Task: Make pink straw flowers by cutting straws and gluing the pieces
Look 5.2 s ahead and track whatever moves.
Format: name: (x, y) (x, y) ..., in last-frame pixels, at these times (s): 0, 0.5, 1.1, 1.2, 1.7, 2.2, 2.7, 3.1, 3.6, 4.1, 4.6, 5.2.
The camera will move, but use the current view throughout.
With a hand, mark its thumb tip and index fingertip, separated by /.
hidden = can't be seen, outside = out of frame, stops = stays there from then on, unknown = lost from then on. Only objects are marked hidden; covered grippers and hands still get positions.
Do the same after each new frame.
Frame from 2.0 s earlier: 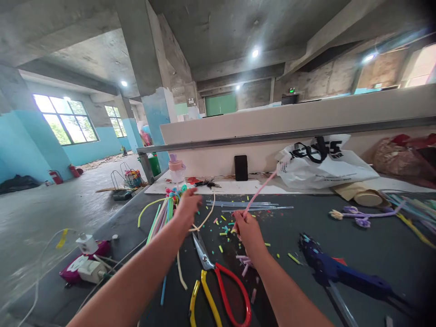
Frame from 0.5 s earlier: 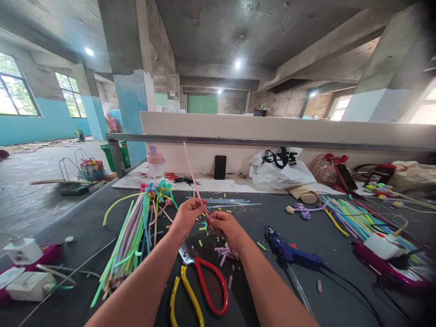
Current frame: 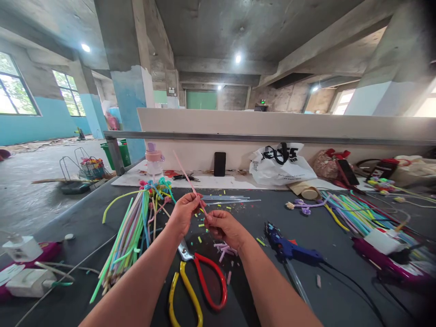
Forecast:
pink pipe cleaner: (193, 188) (194, 201) (198, 197) (194, 196) (193, 189) (190, 192) (206, 177) (210, 205) (216, 205) (213, 208) (213, 209) (209, 212)
left hand: (203, 197)/(203, 198) (200, 200)/(199, 202) (220, 212)/(219, 213) (217, 210)/(216, 212) (206, 201)/(205, 206) (206, 199)/(203, 203) (208, 204)/(213, 199) (209, 208)/(213, 210) (212, 214)/(216, 216) (211, 212)/(212, 219) (208, 212)/(209, 217) (207, 213)/(210, 214)
right hand: (208, 217)/(209, 222) (211, 212)/(210, 217) (220, 204)/(217, 204) (216, 207)/(215, 207) (207, 214)/(208, 218) (209, 212)/(211, 218) (215, 208)/(217, 214) (216, 209)/(218, 216) (219, 204)/(216, 205) (214, 209)/(212, 209) (212, 211)/(210, 215) (212, 214)/(212, 221)

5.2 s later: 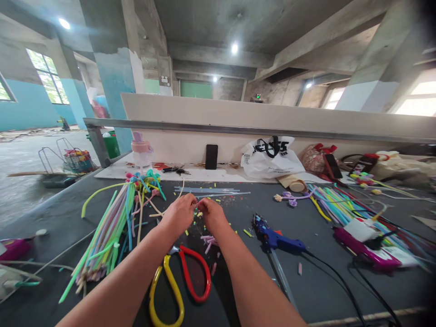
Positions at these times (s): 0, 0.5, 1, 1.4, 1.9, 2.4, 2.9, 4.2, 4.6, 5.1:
left hand: (194, 205)/(197, 206) (196, 206)/(199, 208) (195, 209)/(198, 212) (195, 207)/(197, 210) (199, 208)/(198, 212) (200, 209)/(199, 214) (197, 209)/(197, 214) (194, 203)/(196, 206) (199, 209)/(201, 215) (199, 208)/(204, 206)
right hand: (200, 206)/(199, 212) (197, 208)/(198, 210) (198, 208)/(203, 211) (200, 202)/(199, 212) (199, 205)/(201, 212) (201, 203)/(202, 213) (199, 205)/(200, 215) (196, 217)/(199, 220) (205, 197)/(204, 205) (201, 201)/(204, 207)

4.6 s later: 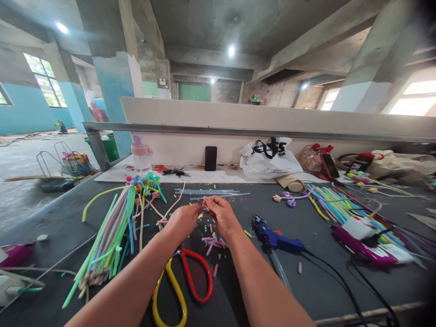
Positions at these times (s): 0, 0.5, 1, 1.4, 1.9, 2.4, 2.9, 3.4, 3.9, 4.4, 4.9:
pink pipe cleaner: (204, 203) (203, 203) (213, 202) (208, 206) (204, 191) (200, 202) (196, 207) (194, 209) (194, 209) (190, 216) (192, 210)
left hand: (200, 211)/(202, 217) (200, 210)/(205, 207) (209, 218)/(218, 215) (209, 209)/(215, 210) (203, 200)/(205, 200) (189, 207)/(197, 200) (184, 208)/(192, 204) (184, 209)/(194, 205) (191, 205)/(193, 208) (198, 204)/(199, 213) (202, 206)/(198, 209)
right hand: (205, 199)/(204, 207) (202, 203)/(205, 209) (215, 194)/(215, 201) (215, 193)/(214, 200) (208, 197)/(207, 200) (208, 199)/(204, 203) (206, 202)/(200, 207) (202, 206)/(198, 210) (206, 207)/(201, 209) (201, 207)/(200, 214) (200, 209)/(199, 210)

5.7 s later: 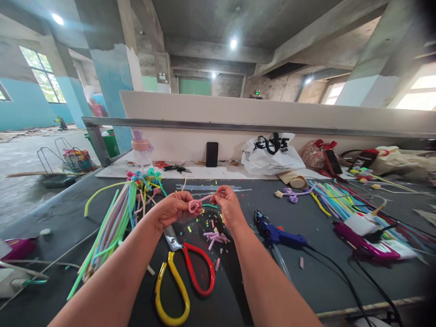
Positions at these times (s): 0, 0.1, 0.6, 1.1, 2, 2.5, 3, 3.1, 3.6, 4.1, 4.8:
pink pipe cleaner: (198, 203) (201, 202) (196, 210) (201, 208) (202, 205) (202, 206) (205, 208) (206, 207) (203, 191) (189, 210) (199, 193)
left hand: (198, 205)/(193, 203) (198, 207)/(193, 206) (198, 204)/(194, 206) (204, 205)/(199, 206) (199, 201)/(198, 200) (202, 202)/(198, 204) (206, 206)/(202, 208) (205, 203)/(205, 204) (201, 194)/(203, 200) (199, 200)/(197, 208) (200, 193)/(201, 189)
right hand: (216, 196)/(219, 192) (219, 194)/(223, 190) (210, 198)/(208, 192) (203, 203)/(201, 204) (206, 201)/(203, 203) (206, 203)/(200, 205) (207, 202)/(204, 204) (207, 201)/(205, 203) (206, 195)/(205, 193) (202, 202)/(202, 200) (207, 196)/(205, 198)

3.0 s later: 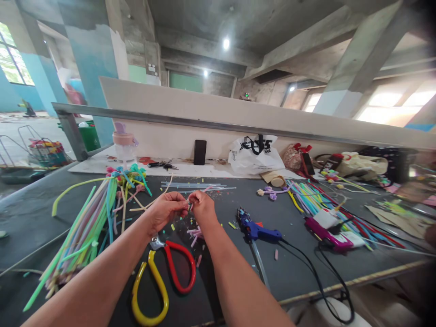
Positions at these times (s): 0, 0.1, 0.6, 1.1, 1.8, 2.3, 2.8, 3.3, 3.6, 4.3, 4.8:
pink pipe cleaner: (189, 205) (190, 204) (188, 188) (172, 207) (183, 190) (179, 189) (167, 184) (162, 188) stops
left hand: (189, 203)/(185, 205) (188, 200)/(189, 201) (184, 191)/(186, 197) (183, 197)/(181, 205) (184, 190)/(186, 186) (180, 187)/(182, 184) (173, 183)/(177, 187) (168, 184)/(168, 190) (170, 183)/(169, 189) (173, 184)/(174, 190) (171, 184)/(171, 189)
right hand: (192, 199)/(189, 201) (191, 198)/(190, 200) (190, 192)/(190, 189) (186, 199)/(186, 197) (191, 193)/(189, 195) (186, 196)/(190, 195) (186, 195)/(188, 194) (179, 200)/(185, 201) (181, 201)/(184, 197) (175, 202)/(172, 203) (175, 209)/(174, 213)

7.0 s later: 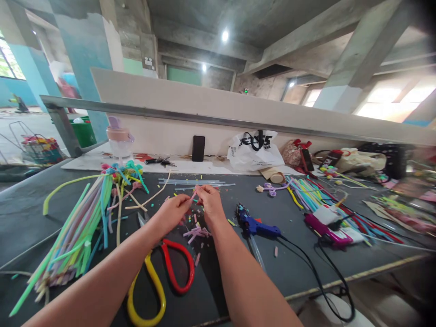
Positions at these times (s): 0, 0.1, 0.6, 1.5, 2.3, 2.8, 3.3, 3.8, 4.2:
pink pipe cleaner: (193, 197) (191, 194) (188, 195) (189, 194) (195, 194) (201, 197) (208, 199) (205, 198) (193, 203)
left hand: (194, 201)/(193, 210) (193, 197)/(191, 206) (192, 195)/(188, 205) (192, 197)/(186, 210) (194, 200)/(194, 207) (197, 206)/(196, 214) (200, 211)/(197, 222) (198, 201)/(195, 213) (204, 191)/(201, 201)
right hand: (196, 187)/(196, 195) (190, 189)/(193, 197) (189, 191)/(189, 193) (190, 192)/(190, 195) (199, 184)/(198, 188) (214, 180)/(210, 182) (221, 184)/(220, 188) (221, 184)/(217, 183) (203, 182)/(204, 186)

